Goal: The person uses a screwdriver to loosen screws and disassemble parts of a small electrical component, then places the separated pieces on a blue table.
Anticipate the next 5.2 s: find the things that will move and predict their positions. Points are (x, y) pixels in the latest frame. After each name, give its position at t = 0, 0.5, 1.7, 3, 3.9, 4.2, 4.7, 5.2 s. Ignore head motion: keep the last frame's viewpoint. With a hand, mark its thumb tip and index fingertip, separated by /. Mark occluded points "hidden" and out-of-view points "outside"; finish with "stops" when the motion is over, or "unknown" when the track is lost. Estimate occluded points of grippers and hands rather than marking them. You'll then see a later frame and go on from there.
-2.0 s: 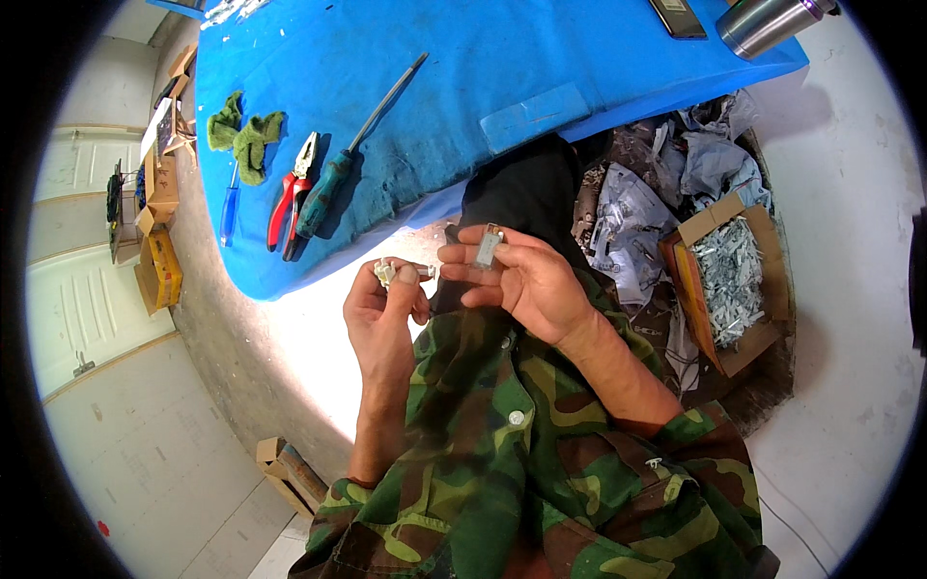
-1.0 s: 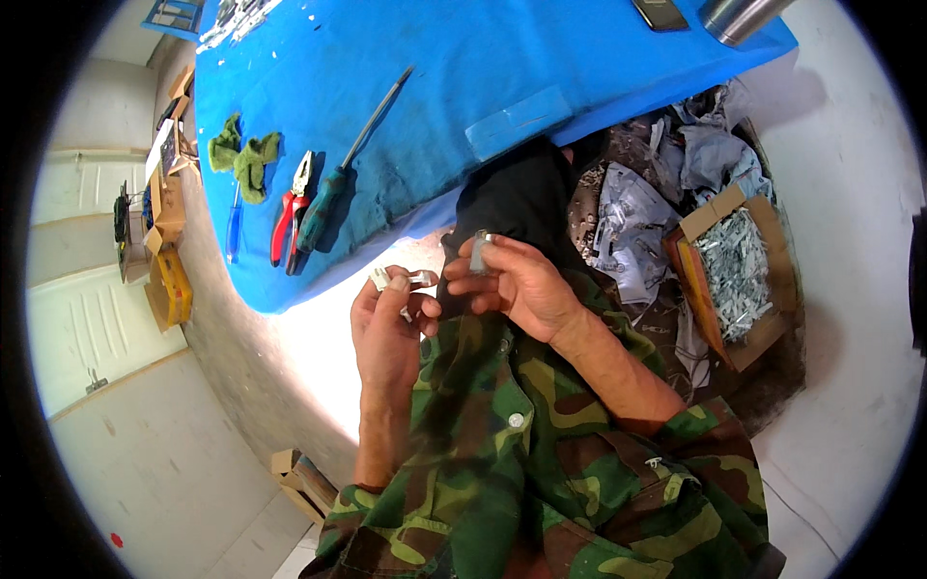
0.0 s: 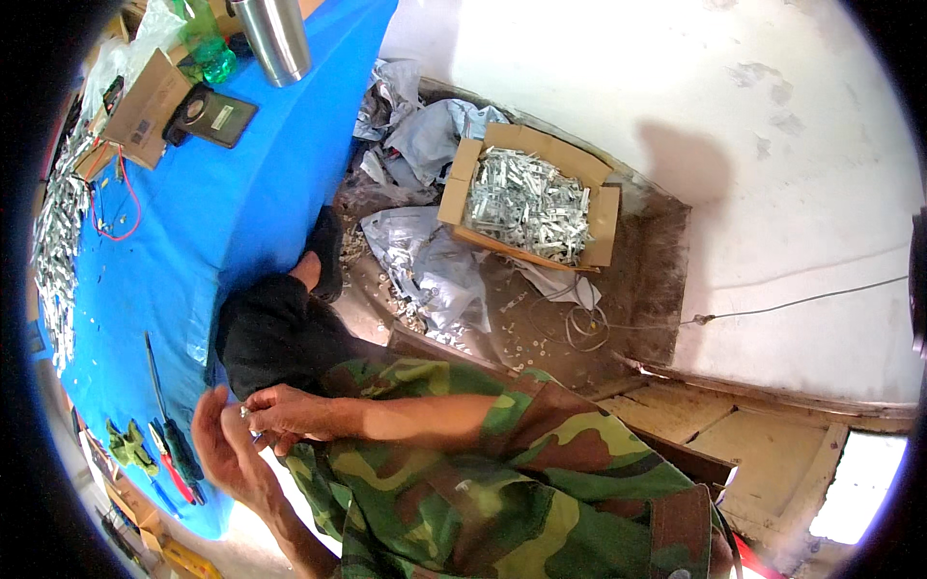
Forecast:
left hand: (225, 411)/(207, 392) (281, 445)/(251, 434) (248, 533)/(254, 533) (200, 457)/(179, 460) (200, 457)/(180, 465) stops
right hand: (242, 422)/(244, 425) (259, 433)/(250, 429) (262, 450)/(263, 445) (196, 381)/(206, 386) (108, 317)/(116, 313) (88, 306)/(92, 301) (78, 310)/(76, 310) (88, 311)/(86, 311)

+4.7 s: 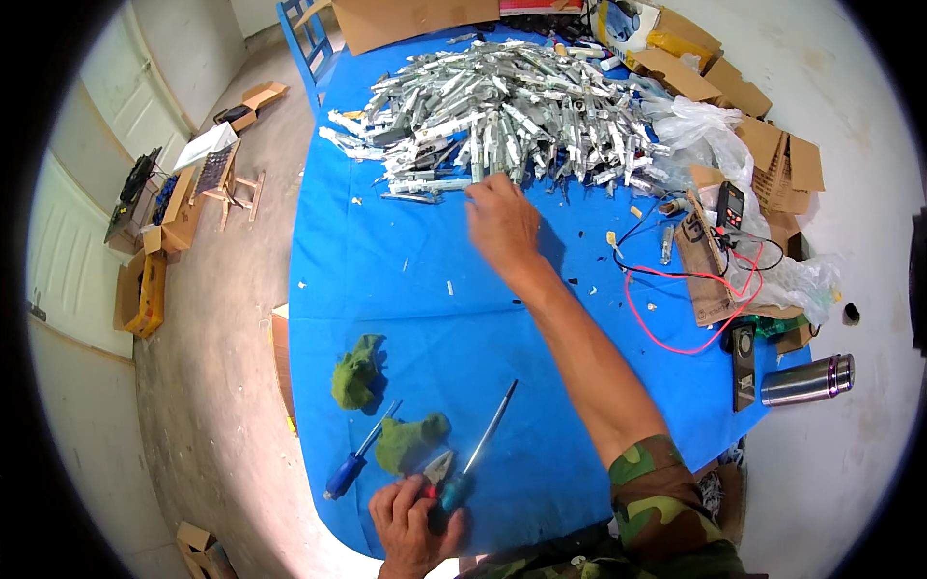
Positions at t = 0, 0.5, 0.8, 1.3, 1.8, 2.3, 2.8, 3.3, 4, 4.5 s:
white plastic frame strips: (430, 185) (426, 187) (439, 197) (430, 186) (416, 202) (421, 214) (641, 359) (664, 512) hidden hidden
left hand: (457, 509)/(432, 500) (459, 513)/(434, 502) (459, 512)/(435, 499) (461, 514)/(434, 499) (462, 512)/(435, 497) (462, 512)/(437, 501) (440, 497)/(423, 486) (421, 474)/(399, 461) (403, 463)/(378, 449) (430, 490)/(418, 488)
right hand: (475, 204)/(471, 196) (461, 207)/(455, 198) (464, 215)/(465, 213) (448, 209)/(451, 205) (434, 216)/(441, 208) (439, 235)/(447, 230) (631, 385)/(618, 383) (645, 519)/(641, 518) (621, 516)/(617, 515) (650, 500)/(638, 505)

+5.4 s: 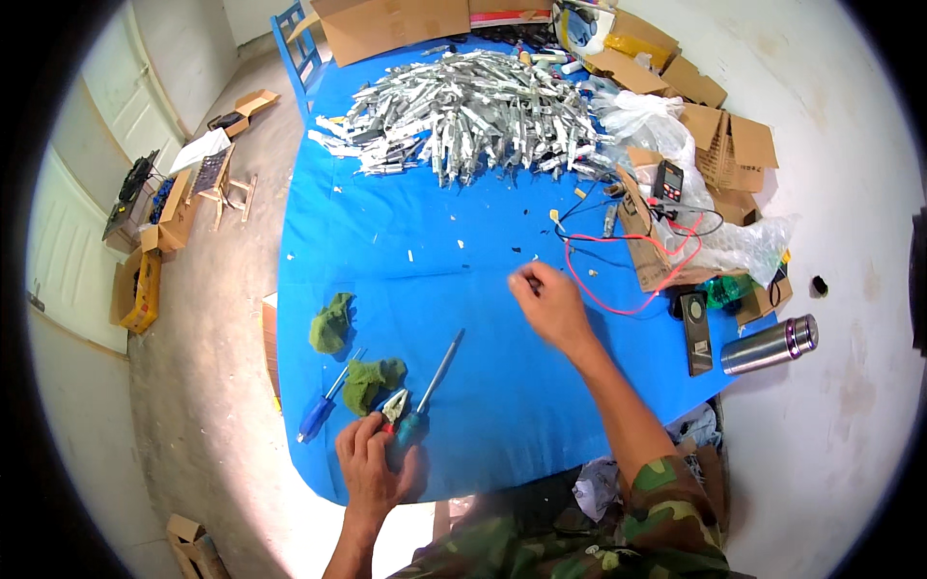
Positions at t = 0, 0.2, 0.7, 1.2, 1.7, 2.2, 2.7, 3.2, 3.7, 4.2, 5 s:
white cylindrical electrical component: hidden hidden (455, 142) (494, 201) (542, 407) (524, 455) (522, 460) (529, 463) (525, 478) (537, 506) (534, 520)
large green-handled screwdriver: (419, 411) (419, 411) (419, 411) (419, 411) (419, 411) (419, 411) (428, 454) (420, 427) (441, 443) stops
left hand: (409, 451)/(389, 438) (414, 456)/(392, 443) (417, 458)/(392, 444) (414, 455)/(392, 441) (403, 440)/(386, 430) (395, 444)/(381, 433) (409, 478)/(395, 456) (402, 453)/(391, 431) (475, 486)/(483, 462) (505, 517)/(515, 500) (523, 528)/(506, 521)
right hand: (513, 275)/(517, 277) (478, 204)/(486, 209) (444, 164)/(462, 162) (520, 211)/(514, 218) (585, 426)/(578, 435) (549, 483)/(545, 486) (541, 490)/(547, 490) (549, 491)/(555, 491) (555, 502)/(555, 502) (565, 507)/(569, 479) (536, 530)/(550, 508)

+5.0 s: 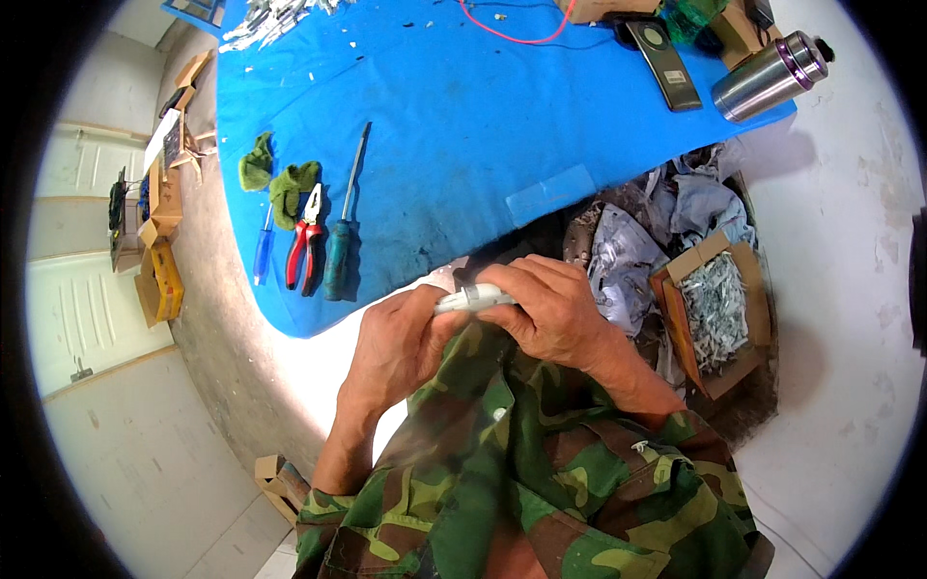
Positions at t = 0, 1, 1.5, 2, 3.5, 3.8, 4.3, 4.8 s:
left hand: (461, 312)/(445, 308) (457, 324)/(442, 292) (458, 328)/(449, 299) (456, 322)/(454, 310) (440, 327)/(441, 315) (451, 328)/(453, 315) (462, 325)/(465, 318) (439, 293)/(436, 275)
right hand: (480, 314)/(486, 275) (481, 322)/(482, 284) (490, 319)/(485, 286) (493, 317)/(484, 296) (495, 311)/(480, 257) (478, 326)/(474, 262) (475, 315)/(468, 281) (470, 328)/(466, 300)

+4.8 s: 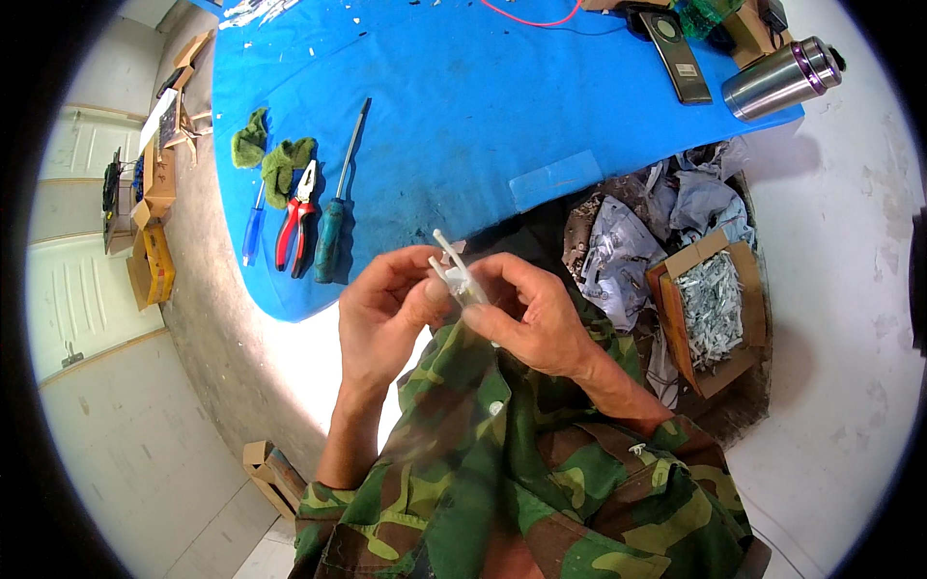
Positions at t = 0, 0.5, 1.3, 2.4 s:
left hand: (436, 278)/(434, 259) (428, 264)/(436, 262) (407, 265)/(417, 252) (400, 264)/(410, 252)
right hand: (468, 316)/(464, 286) (478, 299)/(466, 278) (470, 318)/(467, 277) (484, 299)/(482, 260)

